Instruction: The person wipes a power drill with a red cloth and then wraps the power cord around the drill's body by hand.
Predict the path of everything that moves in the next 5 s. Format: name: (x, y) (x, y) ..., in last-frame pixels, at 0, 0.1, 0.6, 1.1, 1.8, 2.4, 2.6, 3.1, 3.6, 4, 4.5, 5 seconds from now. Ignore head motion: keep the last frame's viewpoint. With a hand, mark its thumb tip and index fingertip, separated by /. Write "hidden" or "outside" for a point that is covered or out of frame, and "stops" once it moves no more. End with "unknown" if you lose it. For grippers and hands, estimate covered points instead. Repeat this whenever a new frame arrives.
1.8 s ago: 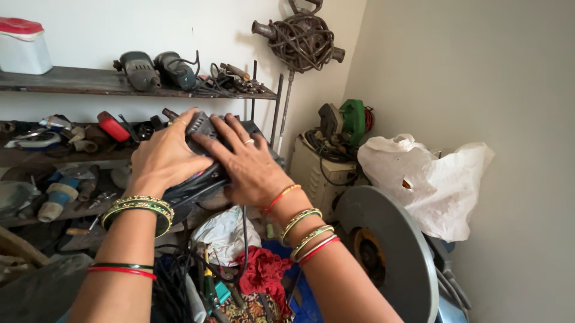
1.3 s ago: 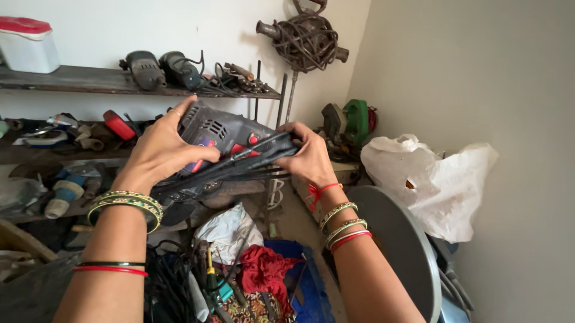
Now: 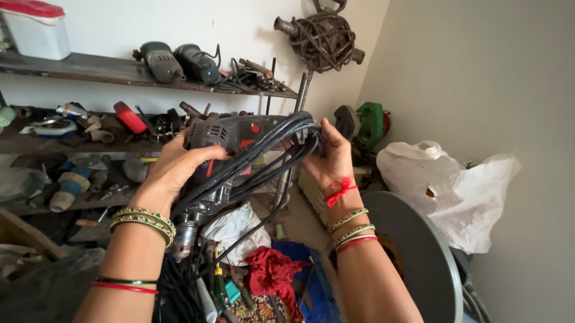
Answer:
dark grey power drill with red trigger and black cord: (232, 160) (231, 158) (231, 144) (249, 129) (247, 107) (287, 90) (301, 94) (306, 96) (251, 113) (217, 123) (175, 134) (183, 129)
left hand: (222, 153)/(217, 133) (220, 151)/(216, 135) (223, 138)/(211, 124) (245, 127)/(226, 108) (237, 104)/(205, 86) (231, 109)/(235, 111) (229, 134)/(249, 155) (251, 155)/(257, 169) (231, 132)/(263, 172) (206, 132)/(253, 147) (209, 144)/(235, 152) (203, 133)/(244, 145)
right hand: (327, 122)/(307, 118) (327, 117)/(298, 116) (302, 122)/(275, 129) (272, 133)/(252, 129) (261, 141)/(241, 129) (265, 118)/(278, 107) (273, 109)/(295, 108) (266, 132)/(325, 130) (237, 167)/(287, 131) (235, 175)/(272, 128) (232, 173)/(246, 124) (322, 157)/(256, 142)

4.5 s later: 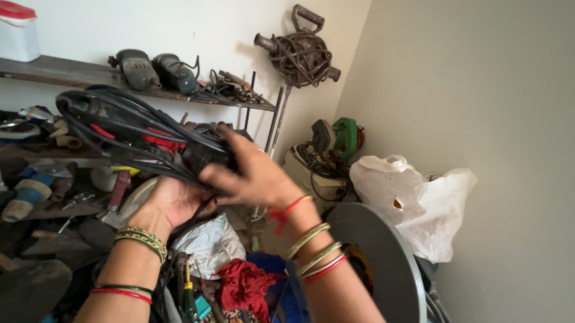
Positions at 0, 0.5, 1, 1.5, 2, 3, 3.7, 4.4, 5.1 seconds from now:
dark grey power drill with red trigger and black cord: (157, 139) (166, 134) (177, 127) (243, 136) (263, 173) (274, 151) (267, 169) (238, 199) (237, 231)
left hand: (191, 150)/(217, 158) (186, 139)/(226, 151) (198, 138)/(230, 152) (223, 193)/(211, 202) (206, 197)/(206, 164) (167, 228)/(181, 226) (170, 177)/(151, 186) (203, 198)/(205, 206) (205, 163)/(216, 149)
right hand: (213, 177)/(227, 130) (301, 162)/(238, 148) (261, 149)/(234, 151) (309, 129)/(306, 127) (320, 137)/(318, 140) (332, 129)/(332, 134) (324, 133)/(327, 136) (231, 177)/(238, 152) (248, 168)/(254, 164)

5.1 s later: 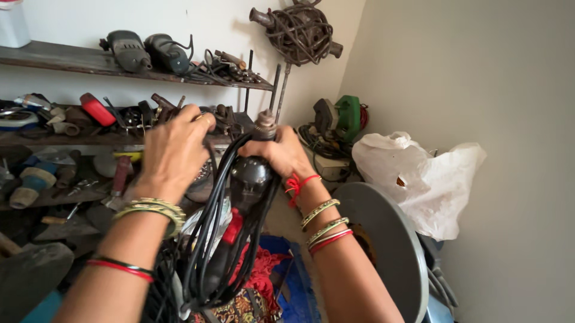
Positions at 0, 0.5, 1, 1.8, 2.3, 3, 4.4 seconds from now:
dark grey power drill with red trigger and black cord: (235, 215) (225, 226) (217, 226) (223, 218) (206, 207) (220, 204) (189, 127)
left hand: (202, 146)/(212, 132) (225, 143)/(226, 145) (233, 134)/(232, 125) (254, 179)/(244, 143) (226, 152)/(222, 139) (224, 141)/(222, 120) (175, 61)/(158, 47)
right hand: (245, 150)/(252, 147) (239, 167)/(231, 163) (233, 163)/(232, 149) (227, 145)/(239, 136) (232, 114)/(234, 135) (237, 98)/(233, 120) (185, 156)/(216, 141)

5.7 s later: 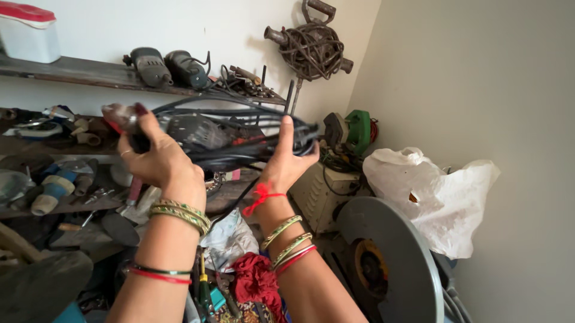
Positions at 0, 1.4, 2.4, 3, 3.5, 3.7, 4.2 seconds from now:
dark grey power drill with red trigger and black cord: (214, 136) (244, 182) (239, 190) (240, 199) (231, 183) (221, 170) (207, 157)
left hand: (136, 113)/(128, 122) (247, 184)/(252, 158) (226, 168)/(225, 164) (236, 175)/(241, 165) (238, 156)/(229, 132) (233, 137)/(214, 112) (200, 113)/(175, 111)
right hand: (289, 120)/(307, 130) (237, 147)/(243, 101) (249, 155)/(236, 110) (250, 166)/(234, 134) (246, 146)/(236, 119) (244, 152)/(232, 161) (281, 178)/(233, 201)

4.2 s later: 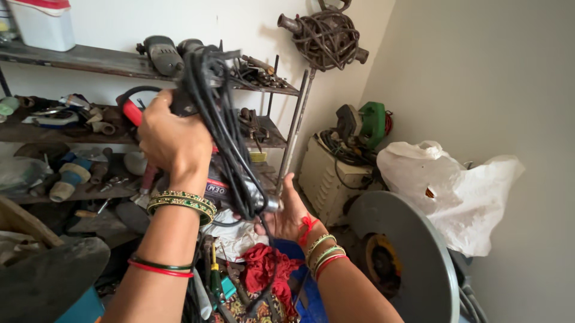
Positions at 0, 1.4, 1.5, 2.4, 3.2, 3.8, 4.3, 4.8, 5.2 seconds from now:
dark grey power drill with red trigger and black cord: (218, 148) (194, 149) (200, 153) (225, 195) (216, 152) (203, 147) (204, 160) (198, 162) (196, 158)
left hand: (212, 103)/(187, 100) (194, 118)/(166, 119) (197, 116)/(169, 113) (235, 159)/(235, 153) (211, 100)/(199, 96) (194, 103)/(172, 104) (180, 140)/(166, 119) (187, 141)/(158, 125) (191, 133)/(164, 128)
right hand: (292, 171)/(244, 193) (221, 187)/(231, 167) (241, 161)/(239, 172) (250, 142)/(237, 117) (263, 170)/(270, 193) (249, 221)/(242, 225) (248, 203)/(249, 202) (215, 188)/(234, 178) (225, 186)/(226, 145)

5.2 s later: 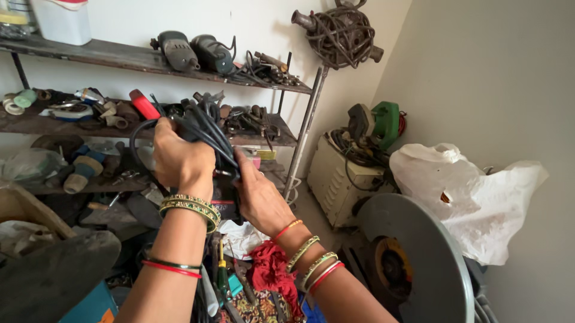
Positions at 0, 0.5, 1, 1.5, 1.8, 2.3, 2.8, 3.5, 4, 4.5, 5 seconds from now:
dark grey power drill with red trigger and black cord: (208, 157) (225, 147) (219, 109) (202, 39) (194, 29) (174, 4) (148, 28) (148, 57) (134, 56) (129, 44) (117, 33)
left hand: (204, 131)/(178, 125) (234, 129)/(211, 129) (230, 103)/(210, 85) (220, 42)/(184, 14) (205, 38)/outside (179, 5)/outside (146, 39)/(150, 6) (147, 83)/(141, 49) (158, 84)/(138, 59) (147, 78)/(129, 54) (165, 87)/(142, 44)
right hand: (238, 186)/(239, 144) (223, 177)/(245, 127) (202, 156)/(243, 98) (216, 82)/(228, 38) (207, 70)/(218, 25) (181, 33)/outside (162, 43)/(157, 17) (177, 65)/(155, 46) (158, 64)/(141, 46) (154, 74)/(140, 45) (167, 77)/(160, 59)

